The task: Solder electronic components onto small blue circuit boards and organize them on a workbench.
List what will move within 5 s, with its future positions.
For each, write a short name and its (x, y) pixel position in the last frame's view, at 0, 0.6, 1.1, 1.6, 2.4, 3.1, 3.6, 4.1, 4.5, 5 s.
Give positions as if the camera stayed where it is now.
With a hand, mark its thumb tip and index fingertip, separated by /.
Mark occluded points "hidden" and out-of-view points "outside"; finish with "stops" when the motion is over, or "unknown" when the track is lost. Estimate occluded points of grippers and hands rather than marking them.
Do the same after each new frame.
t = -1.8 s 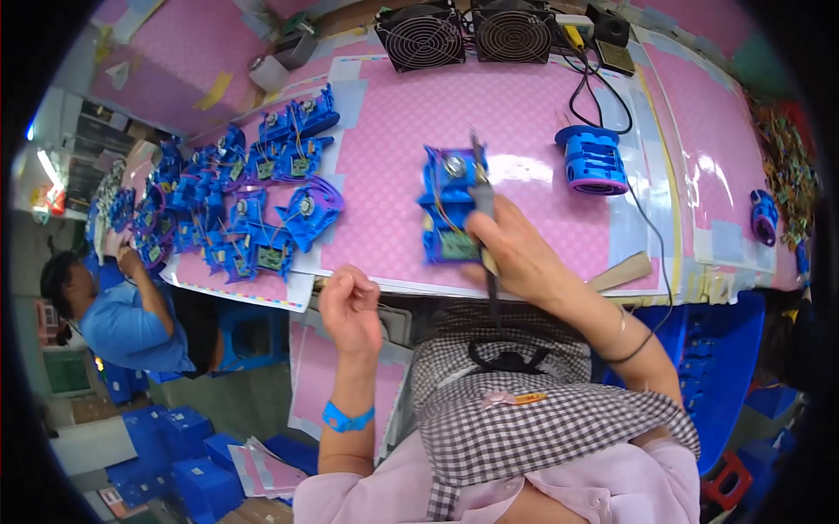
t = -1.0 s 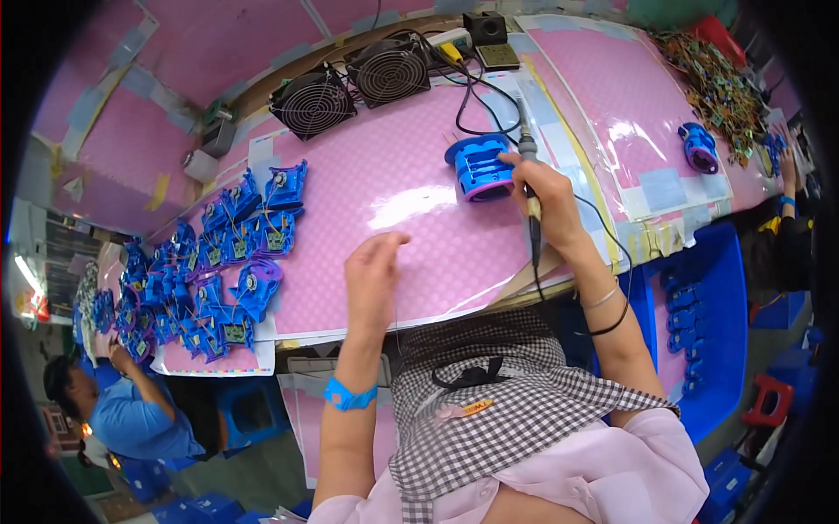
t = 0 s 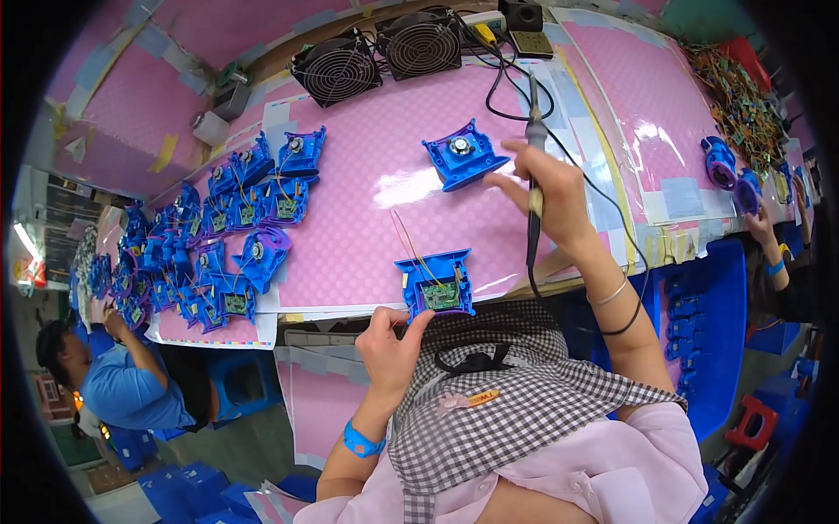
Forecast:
soldering iron: (536, 151) (550, 204) (529, 225) (533, 220) (540, 213) (541, 215) stops
blue housing half with circuit board: (437, 288) (454, 266) stops
left hand: (426, 311)/(403, 322) (394, 268)/(386, 277) (414, 224)/(414, 218) (419, 222)/(420, 214) (444, 211)/(443, 204) (400, 210)/(394, 199) (428, 205)/(420, 201) (449, 217)/(448, 211) stops
right hand: (499, 175)/(526, 172) (516, 239)/(519, 228) (515, 226)/(508, 212) unknown

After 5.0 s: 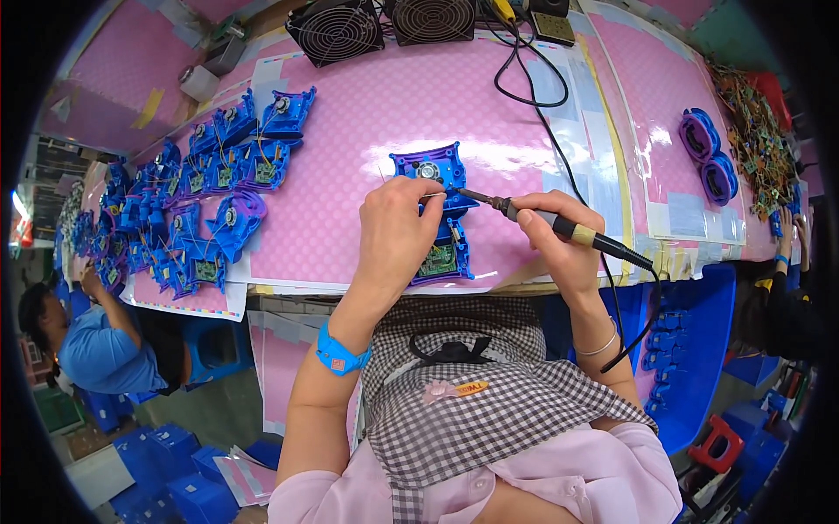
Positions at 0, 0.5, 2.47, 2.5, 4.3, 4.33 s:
soldering iron: (541, 217) (550, 212) (497, 209) (491, 208) (656, 159) (652, 160)
blue housing half with speaker: (701, 130) (701, 130) (701, 130) (701, 130) (620, 91) (614, 93)
blue housing half with circuit board: (695, 141) (695, 141) (695, 141) (695, 141) (622, 124) (617, 127)
left hand: (438, 196)/(436, 188) (437, 195)/(436, 188) (382, 188)/(386, 193) (367, 188)/(375, 197) (385, 231)/(380, 230) (396, 232)/(389, 231)
right hand: (524, 213)/(519, 200) (534, 207)/(529, 193) (466, 263)/(488, 237) (455, 270)/(478, 240) (636, 135)/(648, 133) (617, 144)/(628, 141)

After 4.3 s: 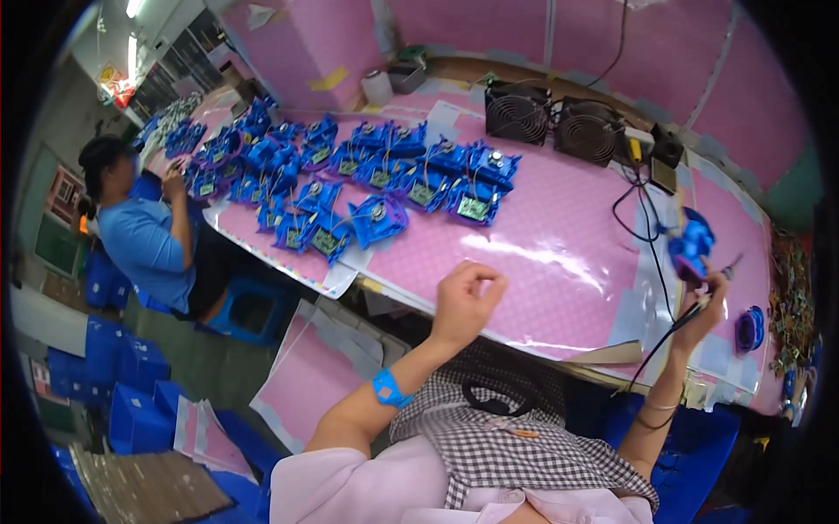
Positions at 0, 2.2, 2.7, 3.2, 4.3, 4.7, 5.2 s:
soldering iron: (704, 295) hidden (629, 304) (622, 300) stops
blue housing half with speaker: (694, 236) (558, 250) stops
blue housing half with circuit board: (688, 261) (539, 308) stops
left hand: (515, 282)/(509, 279) (537, 256)/(539, 248) (543, 263)/(548, 256) (553, 261)/(558, 252) (551, 253)/(549, 249) (553, 268)/(553, 262) (554, 266)/(551, 262)

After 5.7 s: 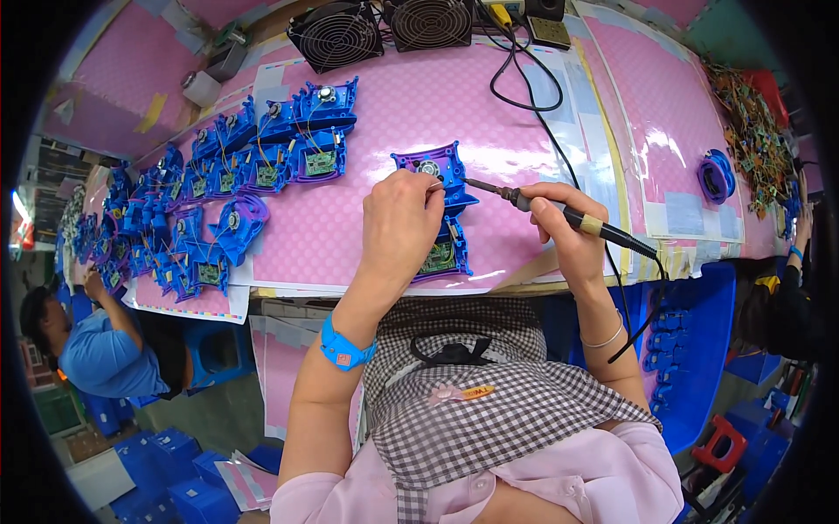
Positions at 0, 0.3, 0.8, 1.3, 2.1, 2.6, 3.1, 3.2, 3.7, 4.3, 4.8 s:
soldering iron: (551, 208) (557, 207) (552, 206) (538, 205) (519, 208) (563, 189) (531, 193) (507, 198) (339, 265) (286, 249) (397, 201)
blue housing half with speaker: (431, 174) (431, 174) (431, 174) (431, 174) (431, 174) (431, 174) (431, 174) (431, 174) (307, 234) (264, 231) (255, 223)
blue housing half with circuit board: (440, 253) (440, 253) (440, 253) (440, 253) (440, 253) (440, 253) (440, 253) (440, 253) (327, 301) (281, 286) (258, 280)
blue housing half with speaker: (237, 227) (237, 227) (237, 227) (237, 227) (237, 227) (237, 227) (237, 227) (237, 227) (231, 228) (198, 250) (217, 231)
left hand: (438, 191)/(434, 188) (437, 192)/(433, 187) (430, 191)/(426, 182) (416, 190)/(410, 183) (419, 195)/(418, 187) (420, 194)/(418, 188) (353, 204)/(346, 198) (273, 237)/(262, 233) (256, 240)/(240, 239) (213, 245)/(205, 245) (181, 298)/(184, 303)
right hand: (535, 202)/(526, 191) (541, 200)/(531, 187) (537, 200)/(527, 190) (522, 200)/(513, 187) (504, 204)/(494, 191) (557, 188)/(546, 170) (486, 239)/(513, 212) (464, 273)/(496, 230) (352, 324)/(339, 290) (300, 303)/(286, 272) (350, 228)/(381, 220)

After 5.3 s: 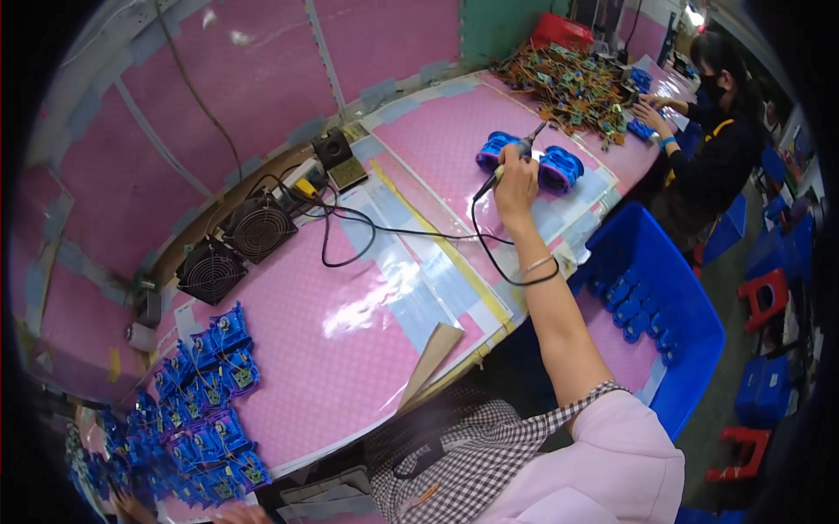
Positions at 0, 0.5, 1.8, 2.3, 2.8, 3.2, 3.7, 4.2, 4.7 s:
soldering iron: (516, 157) (476, 193) (342, 337) (395, 322) (391, 351) stops
blue housing half with speaker: (498, 148) (419, 185) (303, 339) (320, 357) stops
blue housing half with circuit board: (493, 162) (427, 208) (347, 410) stops
left hand: (216, 521)/outside (296, 421)/(308, 426) (353, 433)/(349, 444) (267, 427)/(267, 428) (311, 381)/(307, 377) (313, 377)/(308, 370) (315, 375)/(311, 369) (318, 368)/(308, 367) (325, 375)/(319, 368)
right hand: (508, 164)/(506, 158) (450, 206)/(464, 201) (341, 354)/(338, 350) (397, 335)/(386, 306) (381, 356)/(370, 347) (378, 352)/(369, 345) (376, 363)/(366, 353) (377, 354)/(369, 346) (374, 356)/(365, 347)

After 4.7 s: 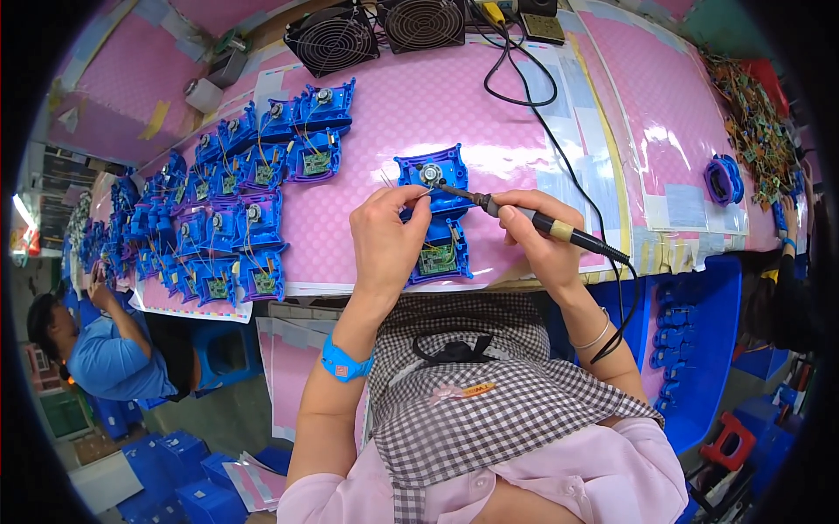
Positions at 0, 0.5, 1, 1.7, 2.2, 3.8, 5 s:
soldering iron: (522, 215) (529, 213) (532, 213) stops
left hand: (424, 200)/(422, 189) (424, 199)/(422, 189) (425, 198)/(422, 191) (439, 196)/(439, 177) (435, 188)/(432, 172) (443, 198)/(440, 190) (443, 196)/(438, 189)
right hand: (504, 210)/(498, 195) (510, 210)/(504, 195) (516, 210)/(508, 196) (519, 201)/(513, 187) (520, 202)/(513, 190) stops

